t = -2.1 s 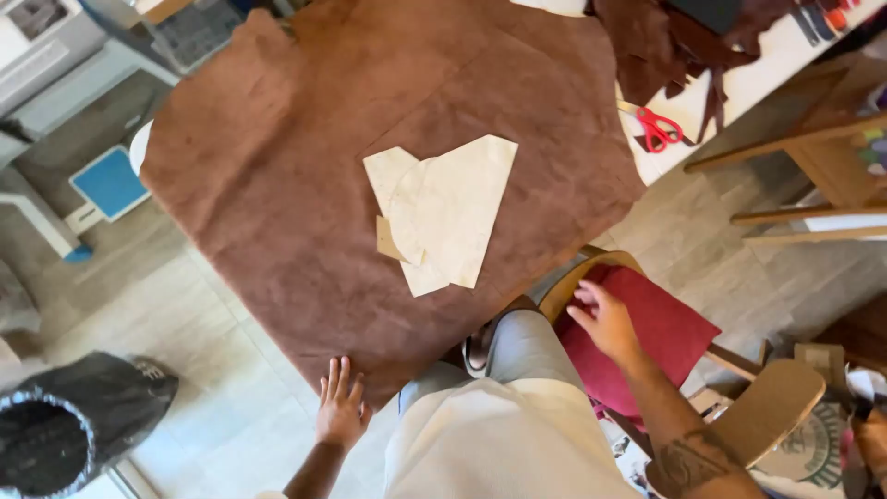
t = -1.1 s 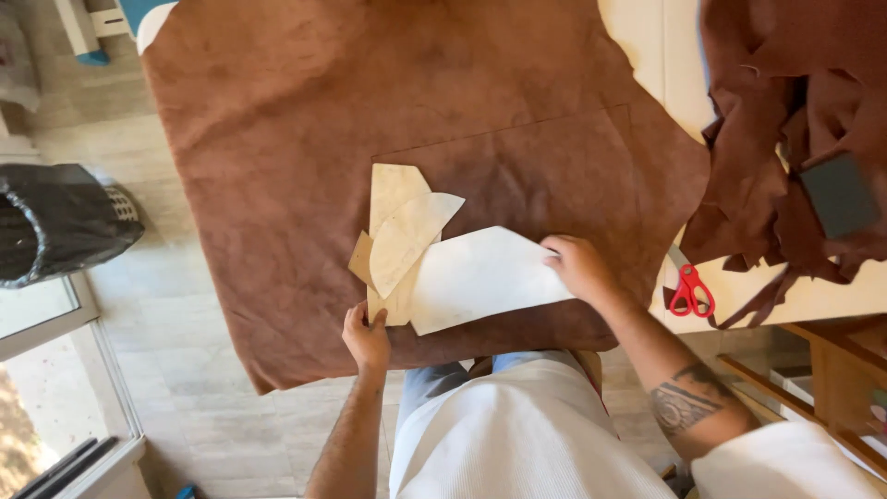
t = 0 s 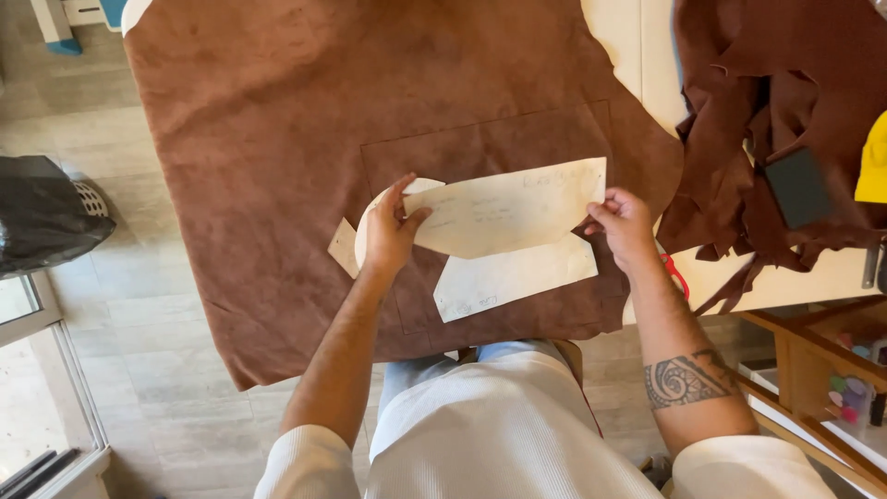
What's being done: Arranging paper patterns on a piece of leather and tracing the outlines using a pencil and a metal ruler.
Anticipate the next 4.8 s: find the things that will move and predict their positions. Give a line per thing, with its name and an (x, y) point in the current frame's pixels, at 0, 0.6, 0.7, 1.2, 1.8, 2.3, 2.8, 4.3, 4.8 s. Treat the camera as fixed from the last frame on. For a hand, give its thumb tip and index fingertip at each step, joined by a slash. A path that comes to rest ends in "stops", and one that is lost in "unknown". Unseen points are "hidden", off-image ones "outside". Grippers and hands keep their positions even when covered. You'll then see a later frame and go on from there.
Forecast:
long paper pattern with handwritten notes: (504, 205) (492, 171) (481, 174) (476, 167) (476, 167) (476, 167) (476, 167) (476, 167) (484, 168)
wide angular paper pattern: (513, 277) (513, 277) (513, 277) (501, 267) (484, 305) (303, 188) stops
half-round paper pattern: (381, 211) (354, 213) (325, 218) (341, 203) stops
left hand: (420, 212)/(406, 176) (362, 237)/(338, 196) (338, 244)/(308, 207) (358, 273)/(353, 240) (438, 296)/(434, 278) (304, 204)/(258, 174) (419, 201)/(389, 168) (412, 208)/(395, 182) (413, 210)/(399, 185)
right hand: (592, 205)/(595, 197) (566, 169)/(569, 159) (555, 172)/(558, 162) (532, 247)/(544, 215) (534, 284)/(533, 275) (569, 320)/(569, 312) (557, 168)/(575, 146) (570, 173)/(577, 142) (561, 194)/(564, 156)

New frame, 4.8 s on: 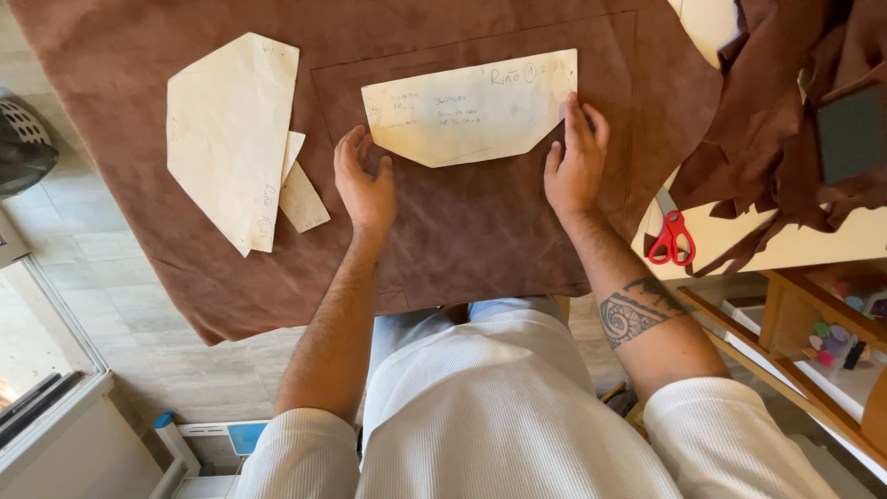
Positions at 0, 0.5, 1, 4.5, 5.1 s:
left hand: (381, 162)/(362, 129) (389, 167)/(366, 135) (394, 168)/(376, 138) (519, 339)/(517, 340) (359, 125)/(365, 74)
right hand: (564, 144)/(572, 95) (557, 147)/(563, 104) (591, 160)/(601, 121) (575, 234)/(587, 205) (574, 81)/(578, 43)

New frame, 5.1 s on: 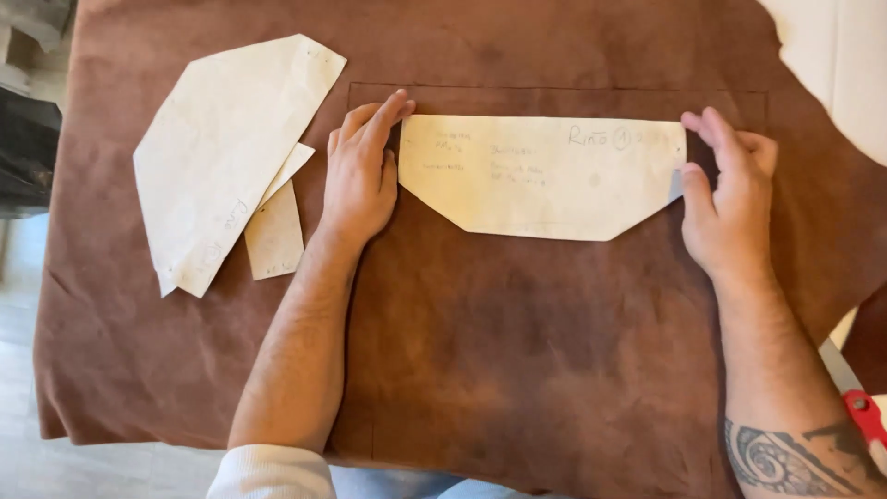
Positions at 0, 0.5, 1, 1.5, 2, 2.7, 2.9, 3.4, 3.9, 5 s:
long paper pattern with handwritten notes: (541, 175) (536, 171) (537, 174) (535, 177) (490, 145) (477, 138) stops
left hand: (374, 168)/(401, 96) (385, 161)/(408, 105) (382, 159)/(408, 106) (443, 167)/(422, 109) (569, 210)/(588, 151) (644, 241)/(667, 172) (638, 242)/(659, 174) (634, 238)/(655, 172) (636, 241)/(666, 174) (623, 236)/(655, 168)
right hand: (693, 166)/(706, 109) (688, 166)/(686, 109) (684, 163)/(683, 103) (665, 153)/(687, 119) (616, 182)/(632, 164) outside outside outside outside unknown

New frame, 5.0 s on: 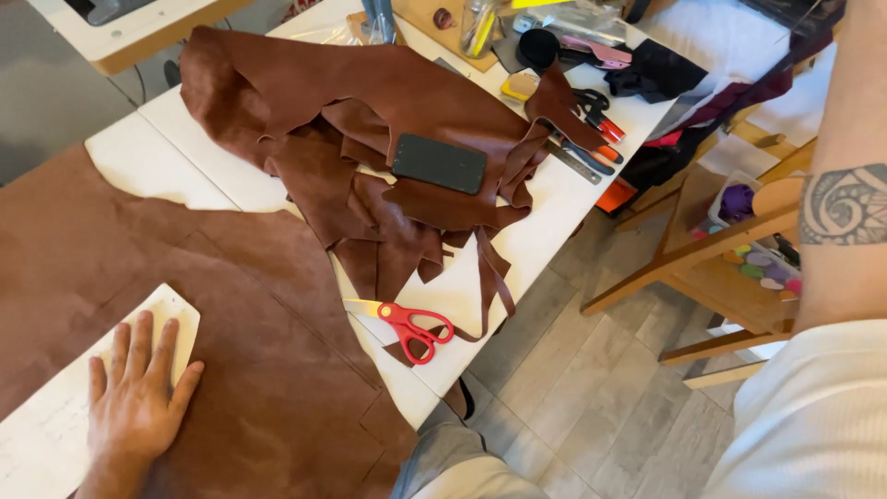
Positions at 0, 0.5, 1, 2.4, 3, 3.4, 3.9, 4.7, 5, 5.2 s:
folded yellow sheet: hidden (743, 35) (605, 76) (613, 96) stops
black smartphone: (438, 164) (438, 164) (438, 164) hidden (429, 173) (547, 99) (583, 105) (526, 104) (495, 133) (481, 134)
bunch of dark brown leather scraps: (367, 146) (367, 146) (367, 146) hidden (340, 171) (366, 175) (348, 185) (124, 160) (121, 181) (149, 191)
left hand: (199, 370)/(170, 322) (194, 371)/(167, 320) (199, 367)/(162, 322) (291, 413)/(293, 400) (390, 345)/(401, 326) (499, 250)/(503, 203) (452, 176)/(456, 163) outside outside outside

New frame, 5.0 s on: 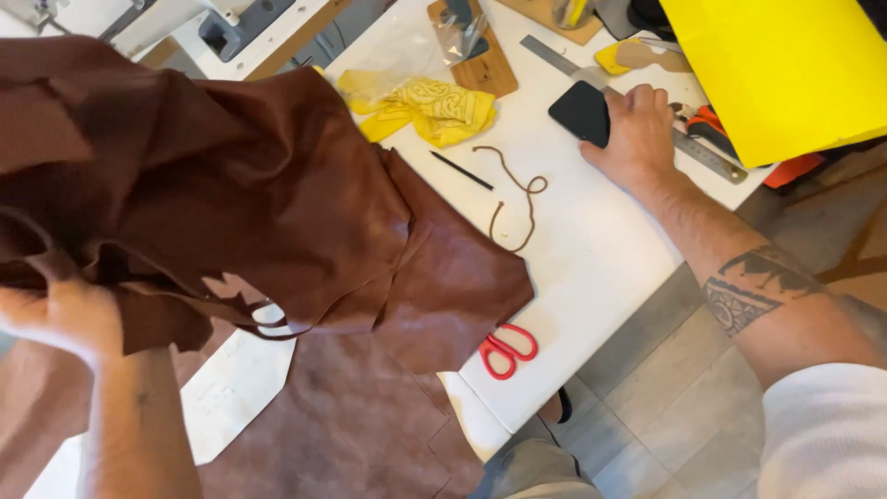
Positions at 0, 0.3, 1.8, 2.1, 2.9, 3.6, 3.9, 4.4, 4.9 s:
black smartphone: (593, 119) (573, 124) (531, 165) hidden hidden hidden hidden hidden hidden
bunch of dark brown leather scraps: (243, 201) (260, 210) (471, 173) (460, 195) (372, 209) stops
black pencil: (462, 171) (462, 171) (566, 234) (441, 267) (155, 342) (223, 279) (222, 269) (267, 264) (226, 267)
left hand: (37, 234)/(20, 233) (69, 210)/(64, 221) (482, 220)/(500, 189) (522, 277)/(487, 227) (280, 413)/(243, 360) (271, 401)/(239, 350) (267, 402)/(239, 350) (264, 403)/(239, 352) (271, 397)/(251, 343)
right hand: (579, 145)/(609, 98) (521, 157)/(544, 130) (580, 232)/(580, 228) (575, 241)/(553, 218) (183, 330)/(189, 321) (245, 270)/(254, 269) (248, 257)/(257, 265) (287, 240)/(294, 247) (251, 255)/(261, 263)

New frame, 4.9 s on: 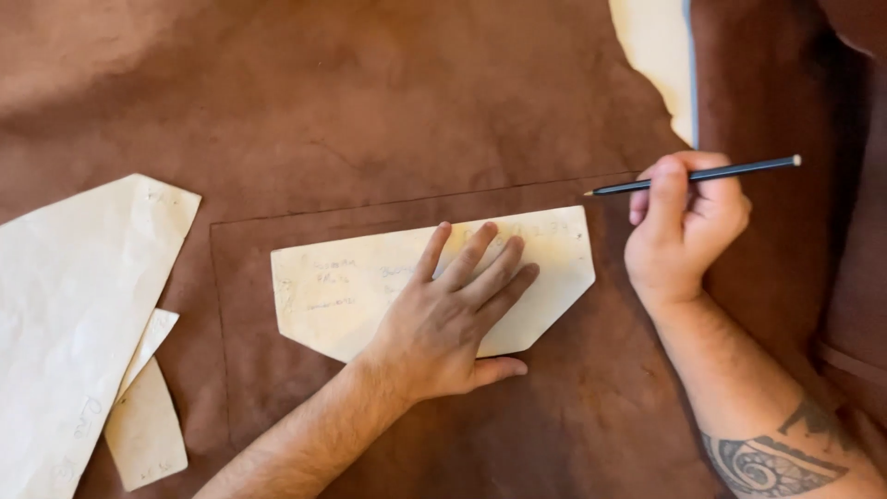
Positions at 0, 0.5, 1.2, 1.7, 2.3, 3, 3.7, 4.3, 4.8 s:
black pencil: (693, 176) (753, 154) (795, 140) (697, 168) (680, 168) (681, 172) (669, 176) (658, 180) (795, 207)
left hand: (527, 371)/(531, 269) (545, 352)/(556, 255) (526, 354)/(541, 251) (527, 353)/(544, 249) (526, 359)/(545, 257) (528, 362)/(542, 257) (562, 336)/(548, 278) (561, 327)/(572, 255) (571, 348)/(576, 264)
right hand: (675, 161)/(661, 180) (761, 135)/(723, 159) (830, 115)/(790, 144) (668, 152)/(656, 174) (649, 153)/(643, 175) (652, 155)/(646, 179) (640, 157)/(643, 181) (630, 159)/(633, 187) (809, 175)/(764, 164)

